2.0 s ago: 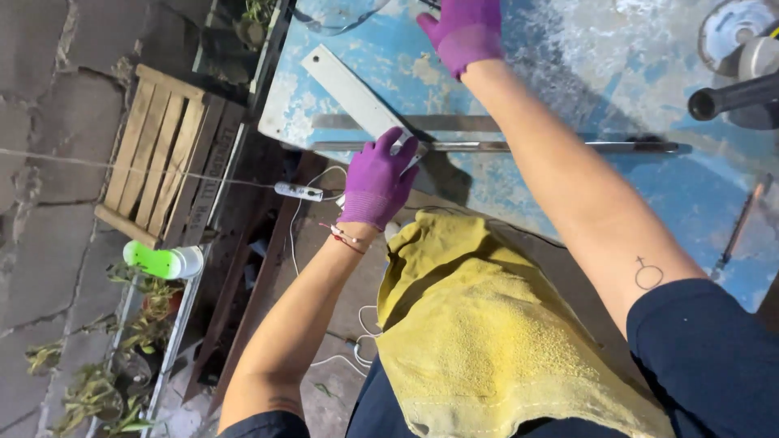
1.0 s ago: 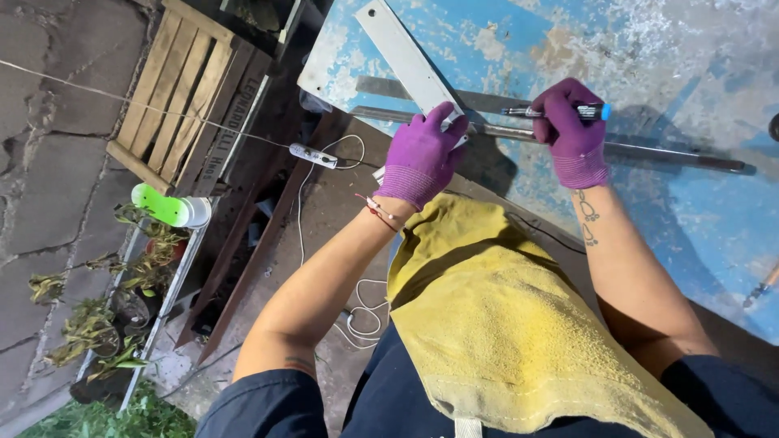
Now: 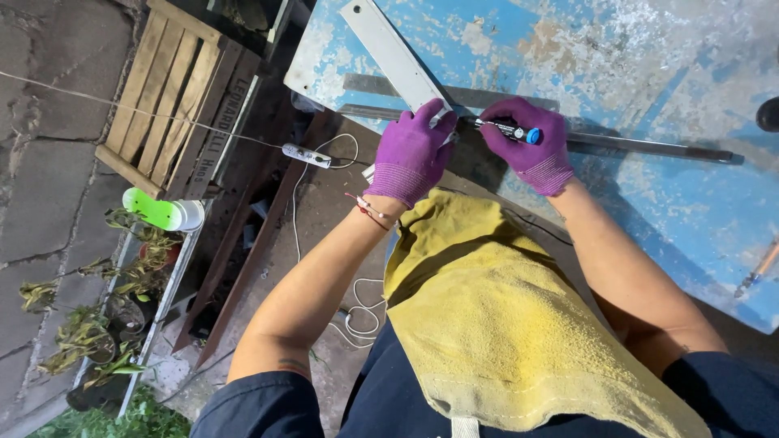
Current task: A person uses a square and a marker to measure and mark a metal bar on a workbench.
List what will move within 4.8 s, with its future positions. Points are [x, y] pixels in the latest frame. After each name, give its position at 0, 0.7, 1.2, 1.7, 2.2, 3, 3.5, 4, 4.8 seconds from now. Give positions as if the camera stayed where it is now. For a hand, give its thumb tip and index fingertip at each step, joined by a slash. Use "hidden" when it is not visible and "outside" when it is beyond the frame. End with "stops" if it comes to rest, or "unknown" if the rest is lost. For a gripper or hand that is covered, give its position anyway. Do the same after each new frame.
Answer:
metal try square: [399, 63] [399, 62] [399, 61] [398, 60] [399, 62] [373, 89] [402, 85] [429, 81] [440, 81]
black marker with blue end: [508, 129] [528, 127] [511, 125] [514, 130] [527, 114] [522, 128] [523, 127] [523, 133] [479, 146]
left hand: [448, 142]/[455, 117] [448, 143]/[455, 116] [447, 142]/[455, 117] [448, 143]/[455, 117] [446, 144]/[454, 117] [425, 169]/[426, 142] [441, 175]/[447, 147] [425, 173]/[443, 150] [428, 174]/[448, 151]
right hand: [480, 120]/[481, 118] [496, 118]/[499, 122] [484, 119]/[485, 114] [486, 125]/[488, 120] [501, 128]/[507, 108] [496, 131]/[503, 128] [498, 130]/[503, 126] [498, 138]/[503, 134] [463, 149]/[464, 138]

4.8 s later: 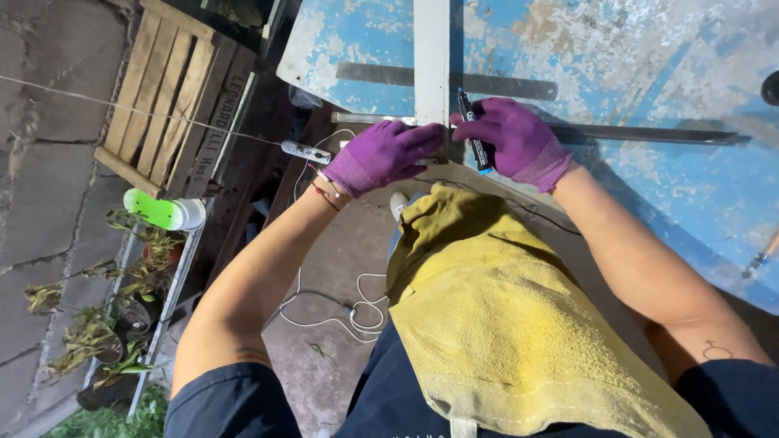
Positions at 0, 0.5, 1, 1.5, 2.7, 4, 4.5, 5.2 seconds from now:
black marker with blue end: [473, 131] [474, 130] [525, 82] [502, 104] [495, 115] [496, 112] [499, 112] [522, 122]
right hand: [458, 135]/[458, 125] [469, 133]/[468, 132] [509, 88]/[499, 81] [481, 112]/[477, 103] [468, 126]/[470, 116] [471, 119]/[472, 110] [469, 117]/[468, 105] [502, 125]/[503, 118]

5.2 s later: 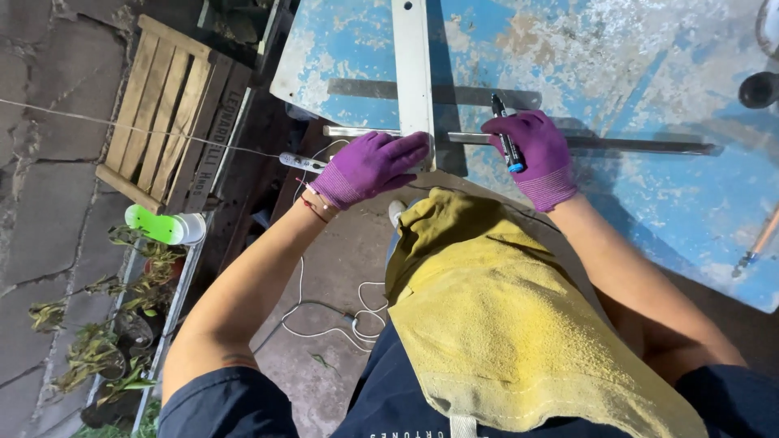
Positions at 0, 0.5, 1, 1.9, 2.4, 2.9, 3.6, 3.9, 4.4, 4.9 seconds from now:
metal try square: [414, 80] [368, 105] [315, 279] [411, 163] [393, 180] [382, 174] stops
long shiny metal bar: [519, 141] [517, 148] [517, 151] [485, 144] stops
left hand: [411, 175]/[429, 150] [392, 201]/[403, 174] [284, 304]/[315, 267] [432, 125]/[441, 98] [432, 135]/[445, 128] [398, 121]/[435, 136] [403, 129]/[437, 137] stops
right hand: [487, 136]/[488, 129] [488, 144]/[489, 140] [483, 153]/[488, 137] [478, 135]/[477, 127] [479, 131]/[479, 125] [482, 132]/[481, 124] stops

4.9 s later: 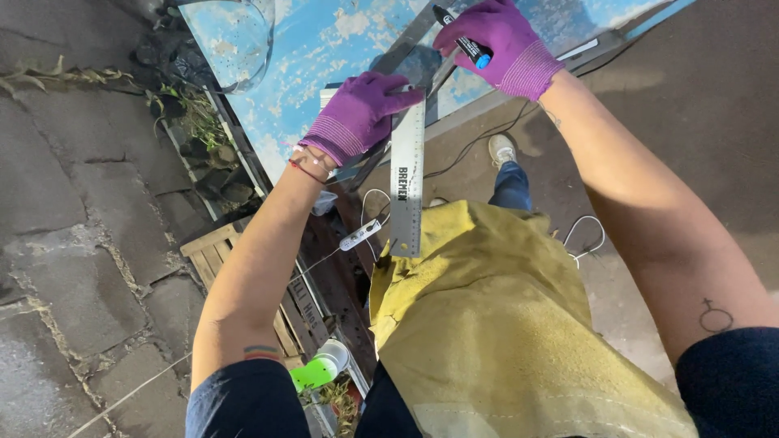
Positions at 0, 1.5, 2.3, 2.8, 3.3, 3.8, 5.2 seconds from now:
black marker with blue end: [461, 36] [456, 51] [455, 51] [447, 63] [445, 52] stops
left hand: [388, 116]/[420, 96] [392, 110]/[425, 97] [392, 109]/[424, 96] [398, 147]/[428, 97] [384, 95]/[405, 76] [384, 95]/[407, 79] [390, 85]/[411, 72]
right hand: [449, 53]/[437, 46] [442, 58]/[429, 55] [436, 57]/[427, 53] [439, 76]/[420, 67] [427, 80]/[418, 52] stops

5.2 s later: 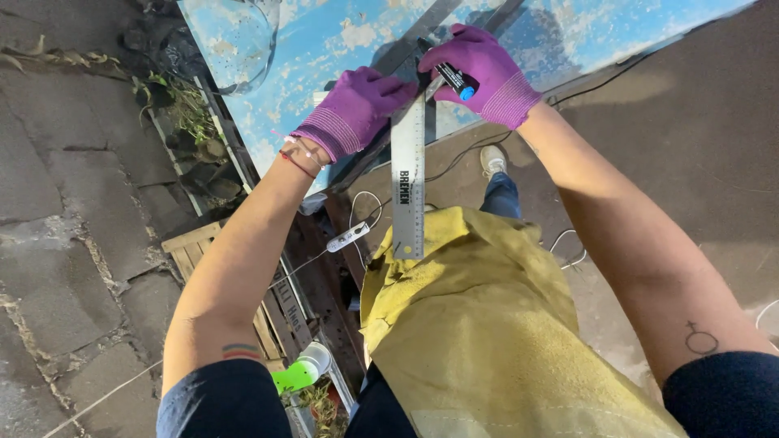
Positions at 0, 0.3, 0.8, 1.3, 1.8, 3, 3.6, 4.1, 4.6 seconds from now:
black marker with blue end: [448, 71] [447, 71] [447, 70] [447, 68] [446, 66] [482, 60] [470, 86] [447, 74] [447, 74]
left hand: [394, 97]/[417, 87] [403, 93]/[417, 91] [394, 98]/[420, 87] [409, 91]/[408, 98] [396, 99]/[419, 87] [424, 99]/[406, 86] [420, 102]/[403, 85] stops
right hand: [432, 96]/[424, 67] [431, 94]/[425, 65] [431, 94]/[425, 64] [430, 97]/[424, 63] [430, 93]/[425, 61] [456, 59]/[446, 54] [450, 83]/[445, 89] [436, 81]/[425, 66] [432, 82]/[424, 66]

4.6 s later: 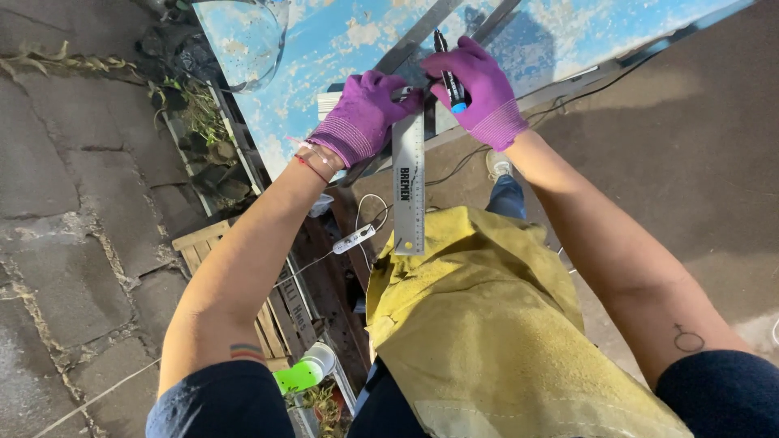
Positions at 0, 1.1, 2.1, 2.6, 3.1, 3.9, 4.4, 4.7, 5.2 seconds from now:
black marker with blue end: [449, 73] [468, 83] [466, 87] [464, 86] [464, 85] [464, 80] [469, 78] [467, 78] [461, 78]
left hand: [424, 104]/[407, 84] [419, 111]/[412, 91] [419, 104]/[402, 83] [419, 101]/[404, 83] [422, 101]/[407, 84] [413, 114]/[419, 96] [421, 108]/[406, 85] [411, 122]/[419, 100] [418, 112]/[408, 88]
right hand: [435, 81]/[427, 65] [447, 84]/[443, 90] [446, 84]/[441, 90] [445, 85]/[440, 91] [444, 84]/[438, 90] [445, 77]/[441, 82] [448, 77]/[444, 86] [447, 73]/[443, 77] [440, 74]/[441, 72]

